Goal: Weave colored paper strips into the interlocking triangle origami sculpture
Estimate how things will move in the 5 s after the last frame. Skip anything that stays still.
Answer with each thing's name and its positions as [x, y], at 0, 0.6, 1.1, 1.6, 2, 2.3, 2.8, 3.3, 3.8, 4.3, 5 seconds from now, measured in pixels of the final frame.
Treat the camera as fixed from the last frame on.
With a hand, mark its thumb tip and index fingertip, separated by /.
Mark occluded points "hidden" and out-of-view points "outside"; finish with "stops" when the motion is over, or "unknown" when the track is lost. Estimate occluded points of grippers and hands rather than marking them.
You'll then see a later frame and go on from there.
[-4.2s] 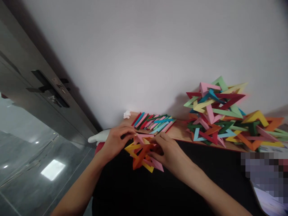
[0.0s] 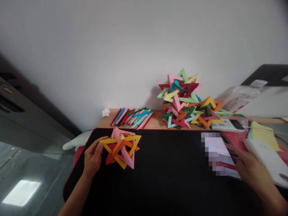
yellow, orange and pink origami sculpture: [122, 148] [121, 148] [121, 148] [121, 148] [120, 148] [120, 148] [120, 148] [120, 148] [120, 148] [124, 147] [127, 153]
left hand: [106, 142]/[108, 138] [104, 141]/[108, 139] [106, 142]/[108, 139] [105, 142]/[108, 139] [105, 141]/[108, 138] [107, 142]/[108, 139] [108, 142]/[108, 138] [107, 142]/[108, 138] [107, 141]/[108, 139] [107, 139]/[110, 137] [109, 149]/[113, 148]
right hand: [237, 157]/[227, 146] [237, 158]/[225, 144] [239, 162]/[222, 147] [237, 157]/[224, 144] [241, 164]/[226, 149] [236, 157]/[221, 143] [239, 162]/[224, 148] [241, 166]/[229, 151] [240, 169]/[227, 154] [170, 147]/[165, 142] [157, 117]/[155, 119]

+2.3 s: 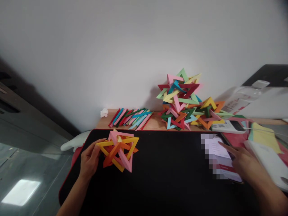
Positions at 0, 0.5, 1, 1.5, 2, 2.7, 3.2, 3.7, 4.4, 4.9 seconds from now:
yellow, orange and pink origami sculpture: [118, 150] [119, 150] [119, 150] [118, 150] [122, 150] [125, 156] [123, 158] [124, 158] [121, 150] [123, 152]
left hand: [104, 145]/[106, 141] [105, 145]/[105, 141] [104, 145]/[106, 140] [104, 144]/[106, 141] [104, 142]/[108, 139] [106, 152]/[111, 150] [106, 167]/[106, 153] [106, 159]/[108, 157] [105, 154]/[106, 152] [96, 142]/[99, 142]
right hand: [237, 159]/[222, 144] [239, 165]/[225, 150] [242, 169]/[230, 153] [241, 172]/[227, 156] [169, 149]/[165, 145] [156, 119]/[154, 121] [149, 135]/[148, 137] [135, 178]/[139, 170] [135, 156]/[136, 153] [144, 142]/[143, 145]

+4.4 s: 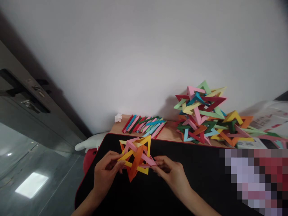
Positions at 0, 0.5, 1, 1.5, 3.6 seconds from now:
left hand: [124, 159]/[125, 157] [115, 146]/[118, 147] [133, 122]/[133, 121] [134, 126]/[133, 128] [138, 119]/[134, 122]
right hand: [152, 165]/[153, 162] [161, 151]/[159, 154] [146, 124]/[146, 123] [145, 121]/[144, 123] [151, 123]/[153, 122]

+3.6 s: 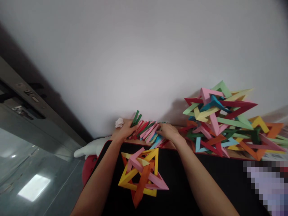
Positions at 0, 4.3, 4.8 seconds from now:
bunch of dark green paper strips: [135, 122] [135, 131] [135, 128]
left hand: [141, 125]/[137, 129] [147, 134]/[145, 133] [145, 132]/[145, 132]

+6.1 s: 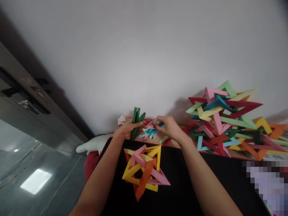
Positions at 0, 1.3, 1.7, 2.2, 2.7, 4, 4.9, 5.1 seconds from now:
bunch of dark green paper strips: [136, 123] [136, 119] [137, 120] [137, 122] [138, 122] [130, 124] [128, 122] [128, 121]
left hand: [144, 123]/[145, 124] [145, 120]/[145, 118] [145, 118]/[145, 119] [144, 122]/[142, 126] [144, 123]/[144, 125] [136, 125]/[136, 123] unknown
right hand: [156, 126]/[153, 126] [152, 123]/[149, 126] [146, 126]/[142, 129] [159, 135]/[156, 136] [153, 133]/[154, 132] [157, 129]/[160, 127] [142, 128]/[143, 131] unknown

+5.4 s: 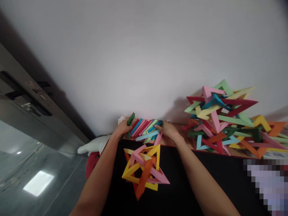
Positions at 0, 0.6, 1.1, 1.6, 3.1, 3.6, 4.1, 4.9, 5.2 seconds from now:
bunch of dark green paper strips: [130, 122] [130, 123] [130, 123] hidden [148, 118] [154, 121] [155, 121] [223, 137] [179, 147]
pile of multicolored paper strips: [145, 130] [143, 130] [143, 130] [143, 130] [151, 140] stops
right hand: [155, 126]/[161, 124] [151, 135]/[151, 124] [157, 134]/[152, 131] [156, 128]/[150, 128] unknown

